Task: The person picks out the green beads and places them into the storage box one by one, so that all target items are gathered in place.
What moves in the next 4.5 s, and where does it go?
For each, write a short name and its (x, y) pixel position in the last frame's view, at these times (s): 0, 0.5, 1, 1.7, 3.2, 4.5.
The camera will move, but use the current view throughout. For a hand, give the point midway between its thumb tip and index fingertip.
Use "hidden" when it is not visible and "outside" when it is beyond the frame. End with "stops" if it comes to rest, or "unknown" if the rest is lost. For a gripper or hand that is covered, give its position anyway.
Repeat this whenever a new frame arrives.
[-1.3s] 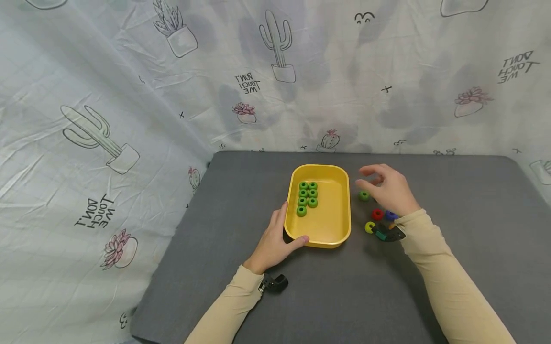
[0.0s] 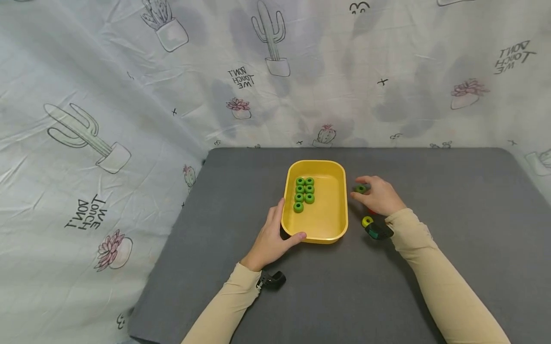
green ring bead: (361, 189) (360, 189) (357, 194) (359, 188) (311, 192) (306, 205)
right hand: (351, 189) (352, 189) (352, 196) (353, 189) (307, 195) (303, 205)

